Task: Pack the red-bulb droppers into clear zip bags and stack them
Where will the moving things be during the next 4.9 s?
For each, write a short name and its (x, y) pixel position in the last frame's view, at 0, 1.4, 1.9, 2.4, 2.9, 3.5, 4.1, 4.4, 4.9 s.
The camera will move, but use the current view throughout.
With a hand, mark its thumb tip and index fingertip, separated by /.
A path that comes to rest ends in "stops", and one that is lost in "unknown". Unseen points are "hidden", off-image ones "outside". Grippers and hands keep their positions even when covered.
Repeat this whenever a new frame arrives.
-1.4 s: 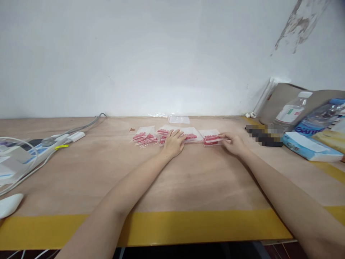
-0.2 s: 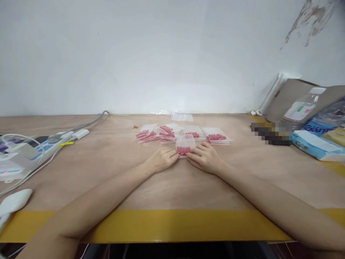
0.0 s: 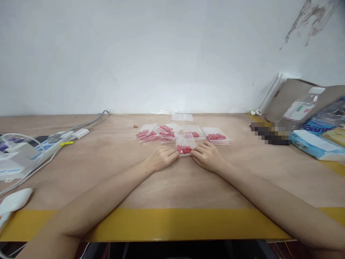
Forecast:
clear zip bag of red droppers: (185, 146) (187, 145) (187, 147) (215, 132) stops
clear zip bag of red droppers: (194, 132) (194, 132) (194, 132) (193, 132) (191, 143) (188, 145) stops
left hand: (179, 155)/(177, 155) (180, 153)/(178, 156) (181, 157)/(182, 151) (192, 142)/(192, 132) (188, 155)/(191, 149) (180, 155)/(182, 153) (181, 151)/(178, 153) stops
right hand: (192, 152)/(194, 155) (203, 149)/(202, 152) (201, 151)/(192, 145) (223, 137)/(218, 131) (201, 153)/(197, 148) (201, 149)/(200, 150) (200, 149)/(201, 152) (189, 151)/(188, 152) (186, 149)/(189, 154)

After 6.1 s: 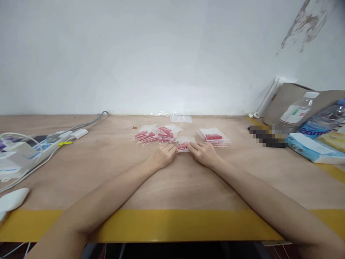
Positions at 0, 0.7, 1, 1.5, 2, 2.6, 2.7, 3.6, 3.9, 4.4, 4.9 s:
clear zip bag of red droppers: (185, 145) (213, 134) (216, 132) stops
clear zip bag of red droppers: (168, 131) (171, 131) (182, 134) (178, 135) (180, 137) (180, 139) (180, 139) (180, 140) (181, 141) (197, 136) (200, 138)
clear zip bag of red droppers: hidden hidden hidden hidden (153, 135) (153, 135) (153, 135) (153, 135) (153, 135) (155, 136) (165, 138)
left hand: (179, 150)/(174, 154) (175, 139)/(173, 132) (188, 146)/(191, 140) (173, 147)/(176, 138) (173, 142)/(174, 143) (171, 146)/(171, 148) (171, 146)/(170, 148) (172, 147)/(170, 149) (173, 147)/(170, 149) (157, 143)/(159, 138) (168, 139)/(172, 138)
right hand: (192, 148)/(186, 146) (218, 138)/(217, 133) (199, 145)/(195, 142) (188, 143)/(185, 145) (188, 145)/(186, 141) (193, 143)/(191, 146) (193, 143)/(192, 146) (189, 144)/(188, 147) (189, 146)/(193, 147) (200, 141)/(194, 137) (199, 146)/(197, 141)

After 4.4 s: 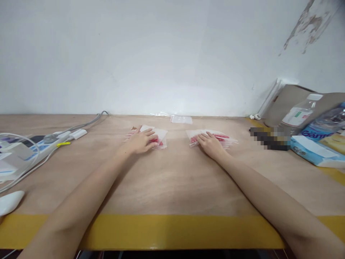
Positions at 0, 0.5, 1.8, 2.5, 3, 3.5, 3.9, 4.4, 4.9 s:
clear zip bag of red droppers: (155, 137) (165, 140) (180, 141) (178, 141) (179, 141) (177, 141) (199, 139) stops
clear zip bag of red droppers: hidden hidden (157, 137) (157, 137) (157, 137) (157, 137) (157, 140) (175, 141) (176, 141)
left hand: (157, 144)/(160, 139) (168, 140)/(173, 139) (173, 147)/(170, 150) (172, 147)/(170, 150) (171, 149)/(169, 151) (170, 150)/(172, 145) (165, 150)/(164, 141) (178, 152)/(178, 139) (170, 149)/(174, 147)
right hand: (200, 142)/(194, 139) (200, 148)/(198, 142) (192, 146)/(193, 148) (176, 146)/(177, 149) (193, 145)/(193, 148) (184, 146)/(180, 144) (211, 142)/(203, 138) (183, 151)/(180, 146) (184, 148)/(182, 147)

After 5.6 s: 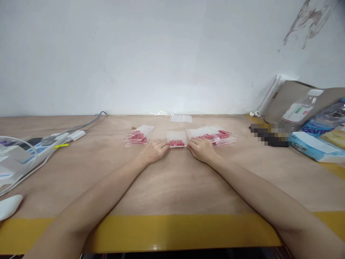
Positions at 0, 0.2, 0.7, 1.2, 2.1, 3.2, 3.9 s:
clear zip bag of red droppers: (177, 140) (177, 140) (176, 140) (177, 140) (199, 137) stops
clear zip bag of red droppers: (141, 134) (141, 134) (141, 134) (141, 134) (141, 134) (144, 133) (177, 140)
left hand: (169, 147)/(169, 148) (169, 147)/(169, 148) (167, 146)/(168, 148) (168, 147)/(167, 148) (142, 139)/(141, 132) (148, 131)/(150, 130) (171, 150)/(172, 149)
right hand: (189, 144)/(190, 147) (186, 145)/(187, 147) (173, 146)/(172, 147) (190, 144)/(189, 147) (207, 139)/(202, 135) (186, 148)/(185, 148) (185, 146)/(185, 148)

